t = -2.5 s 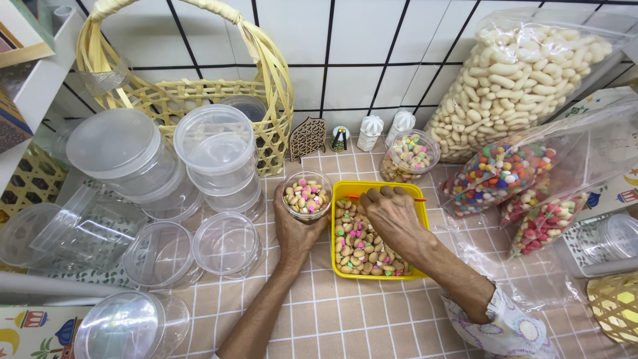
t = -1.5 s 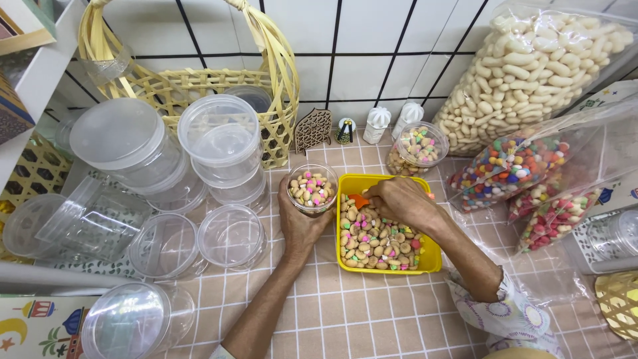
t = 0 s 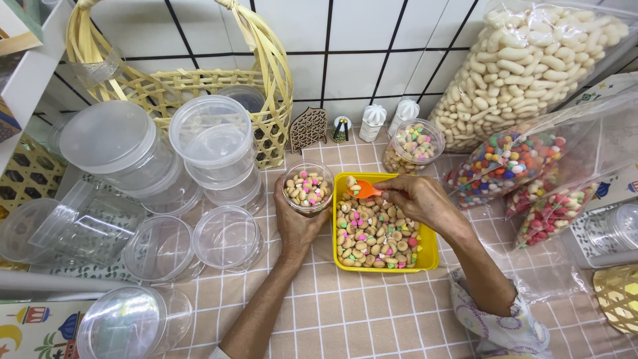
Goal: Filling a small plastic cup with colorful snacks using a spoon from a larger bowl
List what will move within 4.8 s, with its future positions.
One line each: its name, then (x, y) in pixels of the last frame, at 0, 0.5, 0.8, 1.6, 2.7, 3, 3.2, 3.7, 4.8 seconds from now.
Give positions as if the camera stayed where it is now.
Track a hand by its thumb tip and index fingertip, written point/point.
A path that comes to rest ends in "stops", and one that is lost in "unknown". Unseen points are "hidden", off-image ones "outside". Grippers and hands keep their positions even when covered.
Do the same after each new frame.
orange plastic spoon: (369, 189) (345, 178) (365, 185) (374, 210) (367, 215) (365, 216) (363, 218) (365, 219) (373, 192)
right hand: (384, 195)/(375, 188) (360, 180)/(355, 177) (393, 188)/(373, 185) (401, 216)/(388, 220) (393, 219)/(385, 225) (389, 219)/(381, 225) (387, 224)/(378, 224) (389, 224)/(379, 227) (400, 201)/(387, 198)

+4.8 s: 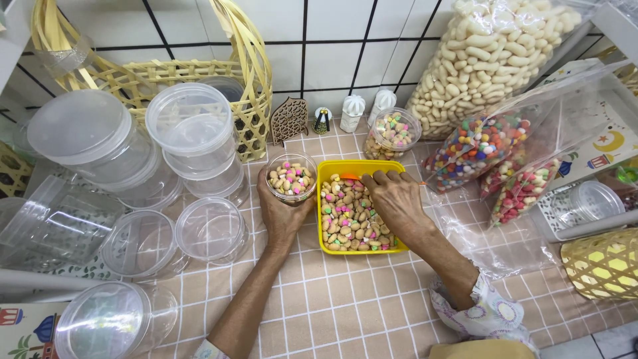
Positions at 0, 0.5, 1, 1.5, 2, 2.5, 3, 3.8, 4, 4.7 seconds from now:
orange plastic spoon: (354, 177) (347, 180) (346, 185) (350, 181) (355, 189) (351, 192) (355, 186) (363, 183) (364, 182) (357, 178)
right hand: (380, 184)/(367, 182) (370, 184)/(359, 183) (366, 191)/(360, 190) (372, 186)/(362, 186) (369, 195)/(361, 198) (355, 196)/(350, 198) (360, 192)/(351, 188) (373, 185)/(365, 179) (375, 184)/(367, 178) (382, 187)/(368, 187)

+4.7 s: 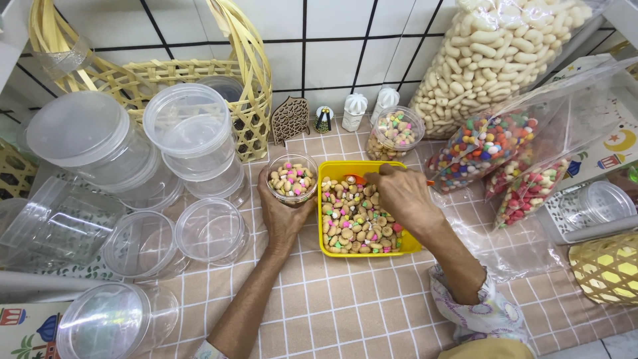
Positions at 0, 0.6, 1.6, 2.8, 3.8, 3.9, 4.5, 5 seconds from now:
orange plastic spoon: (359, 179) (354, 184) (356, 193) (353, 191) (349, 188) (353, 186) (358, 181) (358, 181)
right hand: (383, 188)/(369, 189) (366, 194)/(359, 195) (364, 198)/(354, 194) (360, 194)/(351, 189) (360, 190)/(350, 184) (364, 189)/(353, 183) (369, 185)/(359, 178) (369, 185)/(358, 178)

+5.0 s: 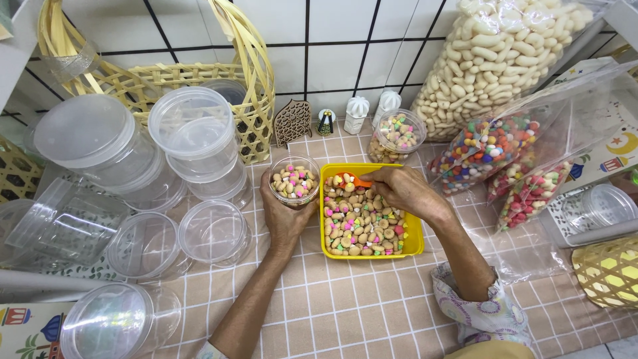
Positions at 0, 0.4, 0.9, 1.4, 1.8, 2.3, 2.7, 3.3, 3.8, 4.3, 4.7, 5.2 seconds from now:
orange plastic spoon: (360, 182) (360, 180) (353, 192) (348, 191) (350, 192) (353, 189) (351, 194) (352, 189) stops
right hand: (371, 187)/(360, 180) (387, 190)/(367, 187) (370, 197)/(356, 198) (358, 197)/(350, 197) (359, 194)/(348, 190) stops

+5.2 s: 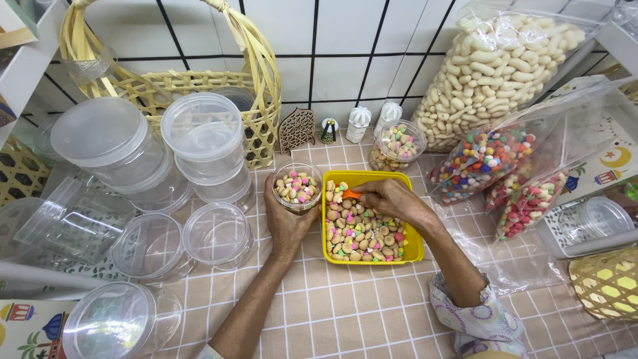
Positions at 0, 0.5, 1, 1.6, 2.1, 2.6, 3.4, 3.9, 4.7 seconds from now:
orange plastic spoon: (352, 194) (351, 194) (355, 191) (356, 190) (357, 183) (326, 177) (355, 191) (349, 190) (349, 190)
right hand: (361, 201)/(350, 194) (360, 201)/(350, 193) (364, 199)/(354, 192) (366, 195)/(357, 188) (370, 191)/(359, 182) (350, 190)/(331, 176) (379, 199)/(373, 201) (377, 199)/(372, 205) (368, 198)/(363, 200)

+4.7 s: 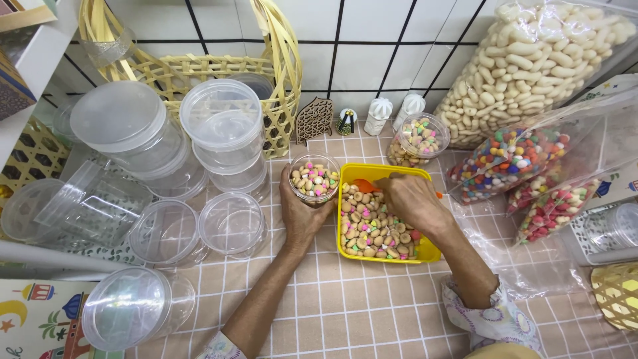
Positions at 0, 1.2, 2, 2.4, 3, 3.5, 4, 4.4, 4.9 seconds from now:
orange plastic spoon: (367, 185) (368, 189) (370, 184) (373, 183) (374, 183) (372, 175) (330, 176) (324, 176) (383, 196)
right hand: (387, 195)/(381, 196) (378, 191)/(372, 189) (382, 187)/(375, 181) (384, 186)/(381, 184) (386, 186)/(382, 183) (388, 180)/(378, 173) (360, 180)/(349, 179) (349, 179)/(338, 174) (409, 195)/(392, 200)

